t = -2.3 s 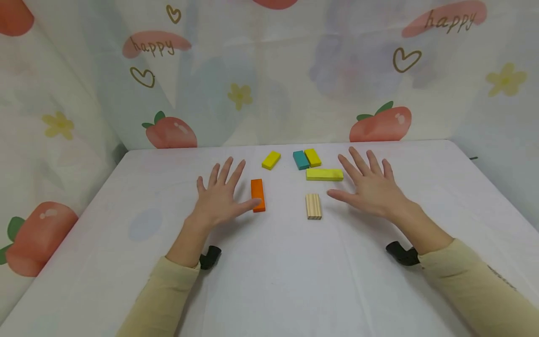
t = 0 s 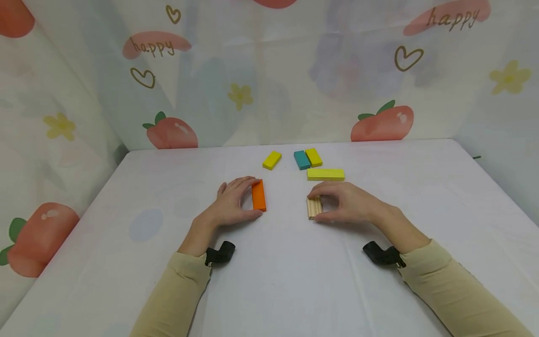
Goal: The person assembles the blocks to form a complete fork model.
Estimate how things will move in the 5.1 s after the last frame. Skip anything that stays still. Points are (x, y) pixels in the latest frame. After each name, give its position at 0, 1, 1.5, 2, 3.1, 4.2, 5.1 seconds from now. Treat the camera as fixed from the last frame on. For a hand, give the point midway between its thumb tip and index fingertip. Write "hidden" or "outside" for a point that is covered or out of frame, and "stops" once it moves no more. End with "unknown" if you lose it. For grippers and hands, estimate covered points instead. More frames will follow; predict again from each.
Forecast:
long orange block: (259, 196) (259, 196) (261, 196) (263, 197) (274, 200) (285, 201) (292, 204)
long yellow block: (326, 174) (326, 174) (326, 174) (326, 174) (325, 173) (312, 171) (294, 172)
left hand: (271, 196) (271, 196) (272, 196) (275, 197) (286, 200) (297, 201) (303, 204)
right hand: (321, 209) (322, 202) (332, 181) (339, 173) (341, 174) (329, 172) (310, 172)

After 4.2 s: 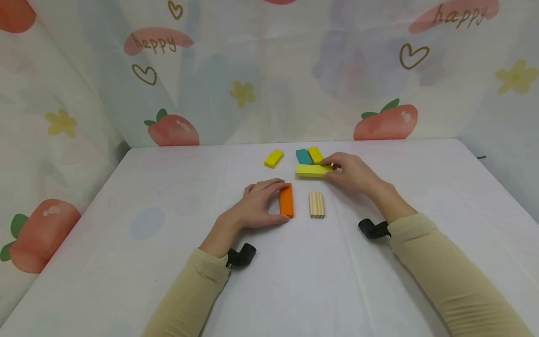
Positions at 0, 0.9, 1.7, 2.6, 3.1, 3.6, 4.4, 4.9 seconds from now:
long yellow block: (314, 170) (296, 171) (291, 175) (291, 178) stops
left hand: (298, 200) (305, 203) (307, 209) (307, 207) (307, 206) (305, 206) (301, 188) (305, 188)
right hand: (331, 171) (313, 171) (309, 175) (310, 178) (310, 179) (311, 178) (322, 190) (324, 205)

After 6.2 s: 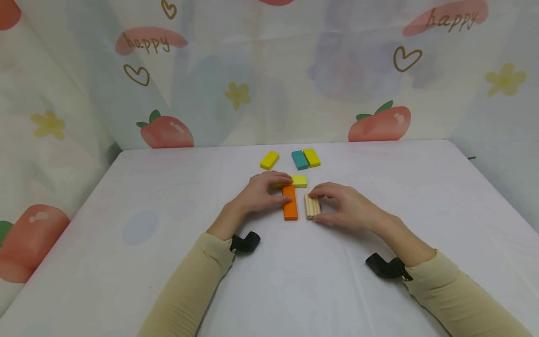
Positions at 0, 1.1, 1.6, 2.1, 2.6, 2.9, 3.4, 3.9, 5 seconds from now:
striped natural wood block: (312, 206) (302, 211) (297, 217) (295, 223) (295, 229) (295, 233) stops
right hand: (322, 207) (310, 214) (306, 221) (304, 226) (304, 231) (304, 236) stops

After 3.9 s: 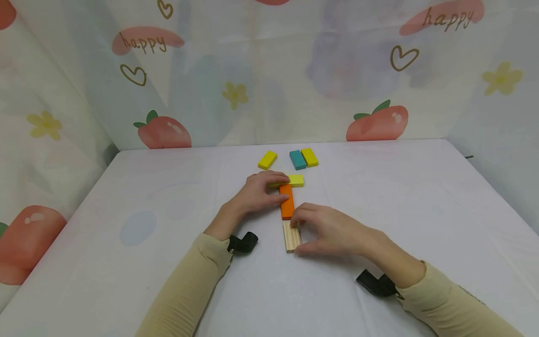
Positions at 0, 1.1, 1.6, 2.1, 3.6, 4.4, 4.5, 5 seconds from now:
left hand: (298, 189) (298, 189) (298, 189) (298, 190) (299, 190) (300, 192) (299, 194) (299, 201)
right hand: (303, 241) (303, 238) (302, 237) (302, 236) (302, 237) (306, 205) (307, 199) (312, 173)

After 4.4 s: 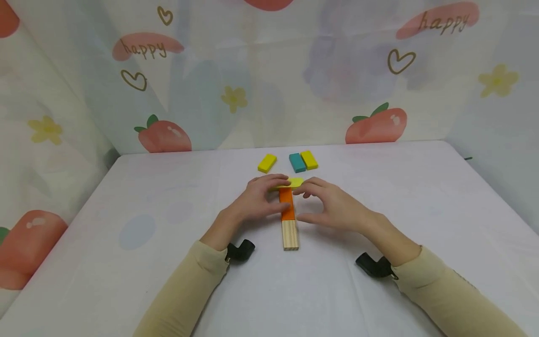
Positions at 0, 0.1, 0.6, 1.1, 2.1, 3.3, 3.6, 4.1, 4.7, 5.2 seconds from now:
right hand: (305, 207) (306, 202) (311, 176) (312, 162) (316, 162) (316, 162) (317, 162) (317, 163) (315, 165) (313, 166)

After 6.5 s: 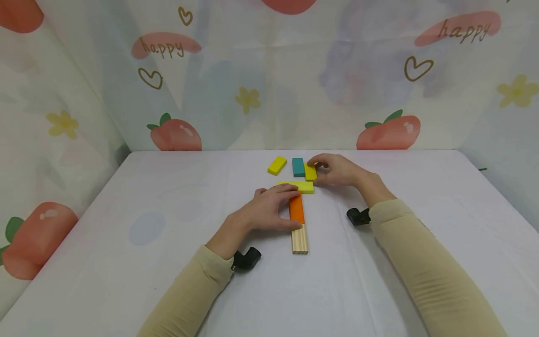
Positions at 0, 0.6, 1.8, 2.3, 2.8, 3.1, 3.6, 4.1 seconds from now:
right hand: (320, 173) (321, 174) (321, 175) (321, 175) (321, 169) (317, 165) (308, 165) (306, 168)

